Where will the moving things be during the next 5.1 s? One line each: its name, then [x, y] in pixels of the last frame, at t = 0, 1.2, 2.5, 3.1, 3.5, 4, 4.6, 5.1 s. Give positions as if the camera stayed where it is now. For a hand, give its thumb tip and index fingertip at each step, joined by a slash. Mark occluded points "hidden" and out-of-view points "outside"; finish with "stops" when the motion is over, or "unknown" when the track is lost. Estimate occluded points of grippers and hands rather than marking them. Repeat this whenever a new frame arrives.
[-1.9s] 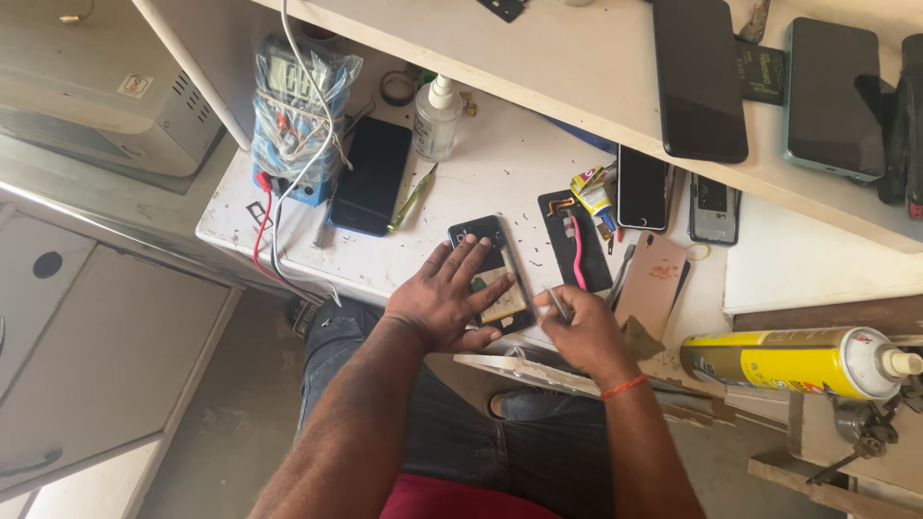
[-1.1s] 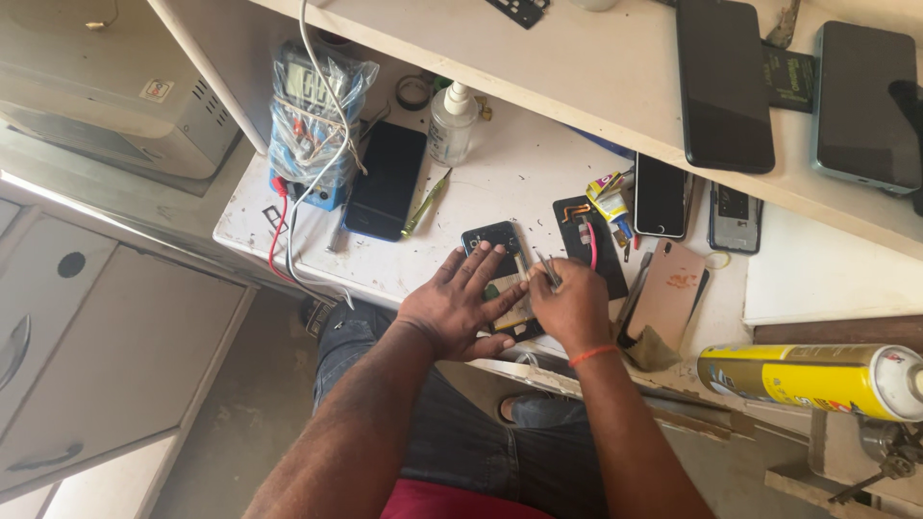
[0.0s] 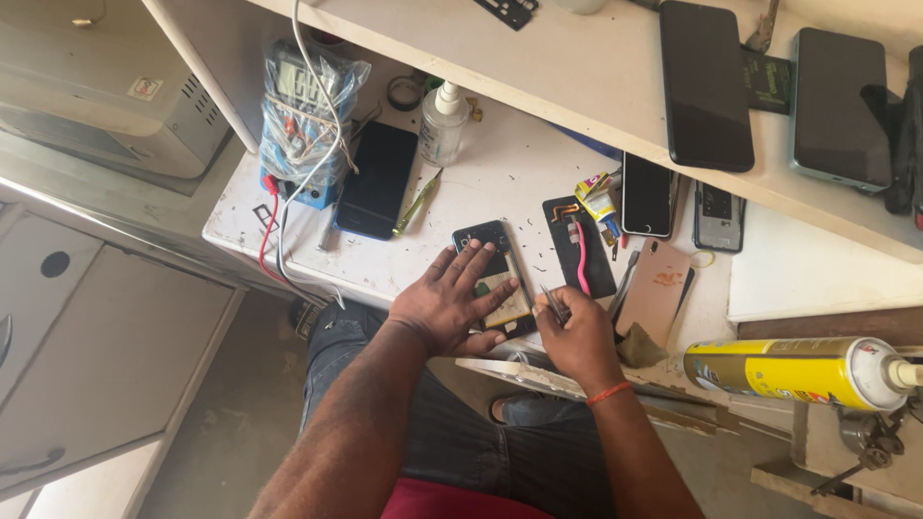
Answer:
metal tweezers: [555, 304] [549, 278] [557, 296] [533, 235] [543, 271] [561, 301] [528, 245] [552, 298]
right hand: [537, 304]/[539, 301] [533, 288]/[538, 290] [535, 303]/[542, 308] [514, 248]/[529, 255] [518, 283]/[538, 290] [535, 300]/[539, 305] [511, 241]/[526, 250] [527, 293]/[544, 301]

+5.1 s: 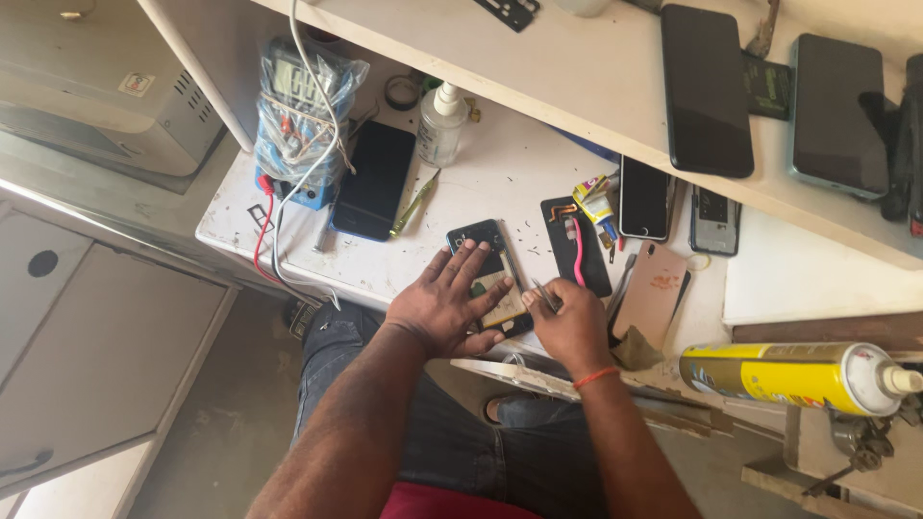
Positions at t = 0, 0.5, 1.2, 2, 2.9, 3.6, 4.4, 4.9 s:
metal tweezers: [548, 300] [517, 240] [553, 290] [528, 288] hidden hidden [545, 329] [555, 321]
right hand: [524, 294]/[540, 303] [504, 235]/[519, 245] [540, 276]/[537, 269] [531, 296]/[516, 251] [556, 349]/[532, 320] [539, 348]/[540, 326] [552, 326]/[538, 323] [554, 326]/[553, 315]

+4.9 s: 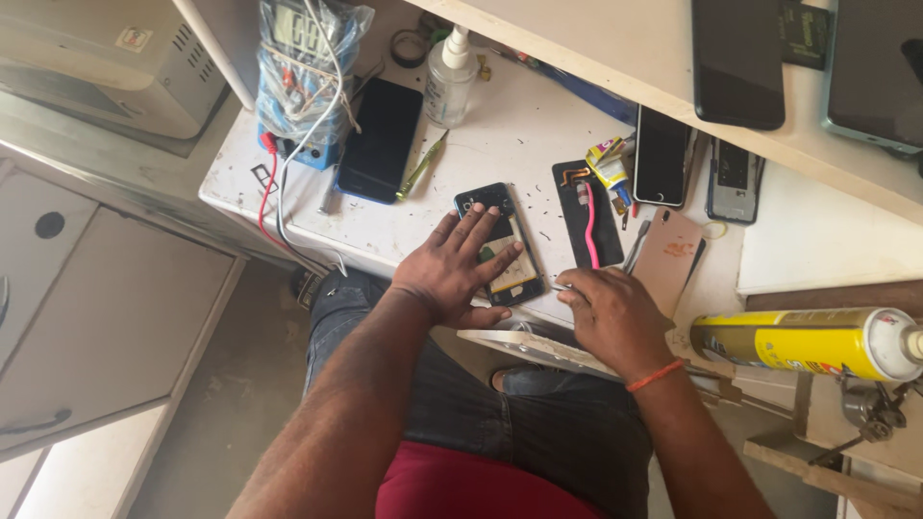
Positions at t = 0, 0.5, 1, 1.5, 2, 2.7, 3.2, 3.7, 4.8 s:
metal tweezers: [564, 290] [557, 301] [549, 285] [549, 288] [552, 284] [562, 283] [545, 267] [597, 246] hidden
left hand: [505, 318]/[519, 242] [507, 320]/[520, 245] [506, 317]/[520, 245] [508, 317]/[520, 243] [508, 313]/[518, 240] [509, 313]/[519, 240] [508, 313]/[518, 240] [509, 313]/[519, 239] [506, 307]/[504, 226]
right hand: [563, 294]/[562, 283] [557, 304]/[562, 304] [546, 289]/[555, 293] [548, 291]/[558, 297] [550, 290]/[557, 297] [555, 278]/[558, 277] [543, 277]/[556, 280] [582, 243]/[595, 265] [505, 297]/[541, 264]

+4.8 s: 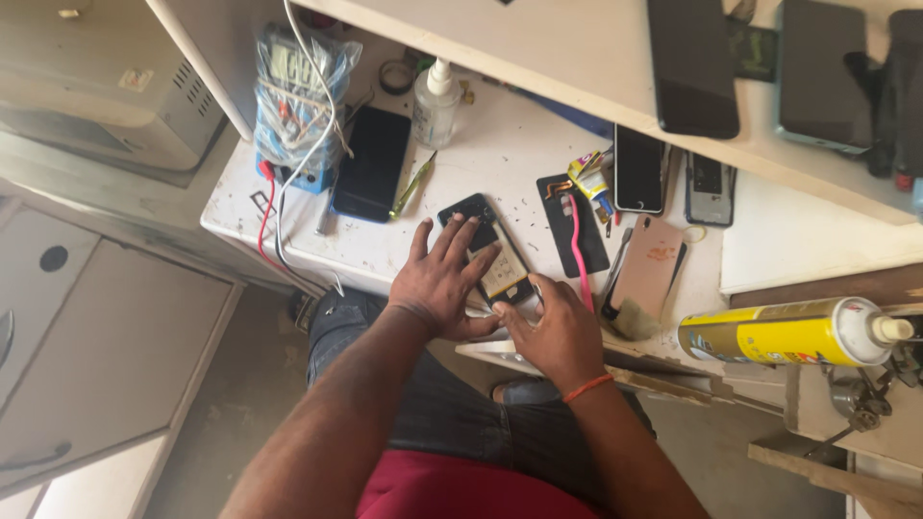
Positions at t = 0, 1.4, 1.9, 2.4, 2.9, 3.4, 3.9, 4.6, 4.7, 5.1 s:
opened black smartphone frame: [486, 252] [466, 249] stops
metal tweezers: hidden [533, 261] [535, 254] [538, 253] [531, 238] [548, 208] [545, 266] [541, 269] [540, 267] [538, 247]
left hand: [500, 319]/[495, 240] [483, 286]/[510, 244] [493, 280]/[509, 247] [493, 280]/[511, 248] [495, 281]/[511, 248] [502, 281]/[517, 256] stops
right hand: [498, 308]/[532, 275] [531, 266]/[538, 270] [534, 260]/[539, 263] [531, 253]/[537, 259] [528, 244]/[536, 252] [546, 214]/[555, 216] [544, 274]/[549, 267] [544, 277]/[546, 276] [543, 276]/[545, 275] [539, 259]/[541, 258]

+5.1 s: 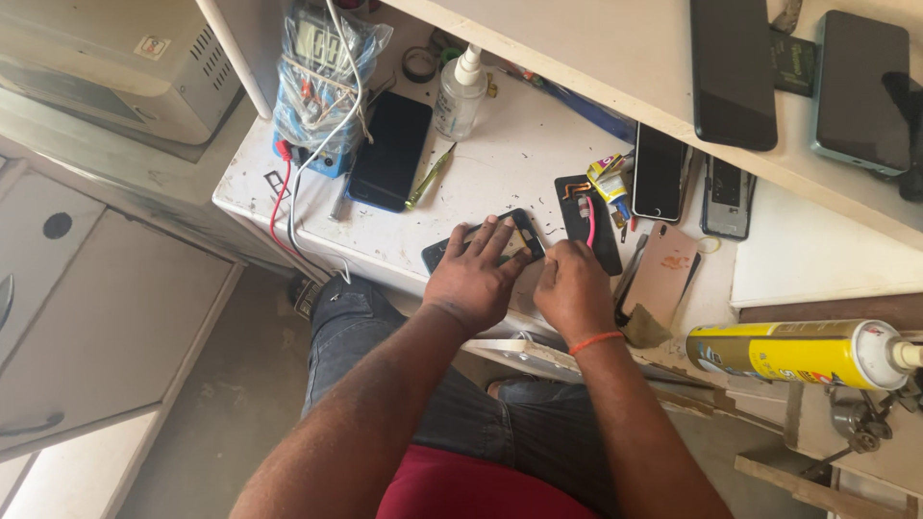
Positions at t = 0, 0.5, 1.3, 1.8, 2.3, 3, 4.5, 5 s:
metal tweezers: [548, 247] [547, 241] [554, 241] [585, 213] [545, 217] [554, 234] [556, 268] [557, 269]
right hand: [549, 259]/[551, 259] [548, 254]/[549, 252] [536, 238]/[545, 231] [571, 211]/[578, 225] [539, 228]/[551, 232] [547, 243]/[559, 244] [547, 267]/[551, 280] [547, 264]/[553, 276]

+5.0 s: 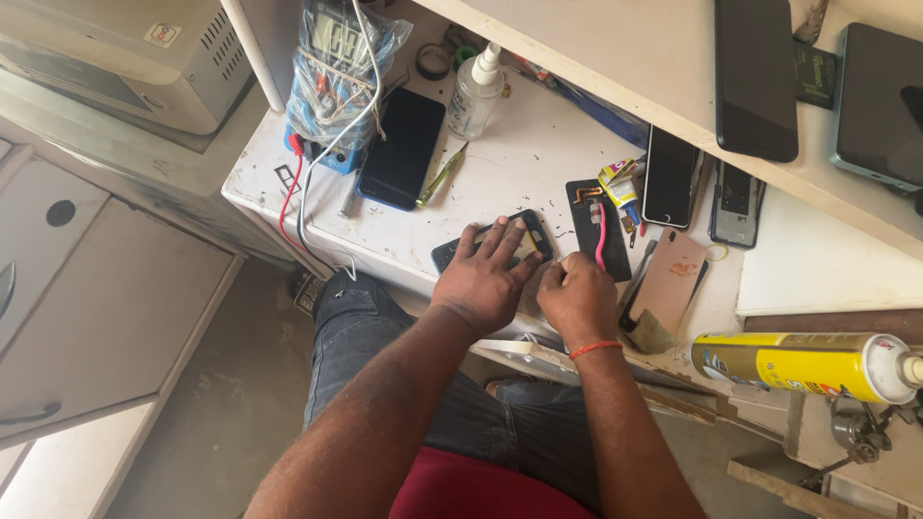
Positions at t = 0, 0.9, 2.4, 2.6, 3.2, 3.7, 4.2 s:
pink toothbrush: [600, 254] [600, 254] [600, 254] [600, 254] [600, 254] [619, 263] [613, 279]

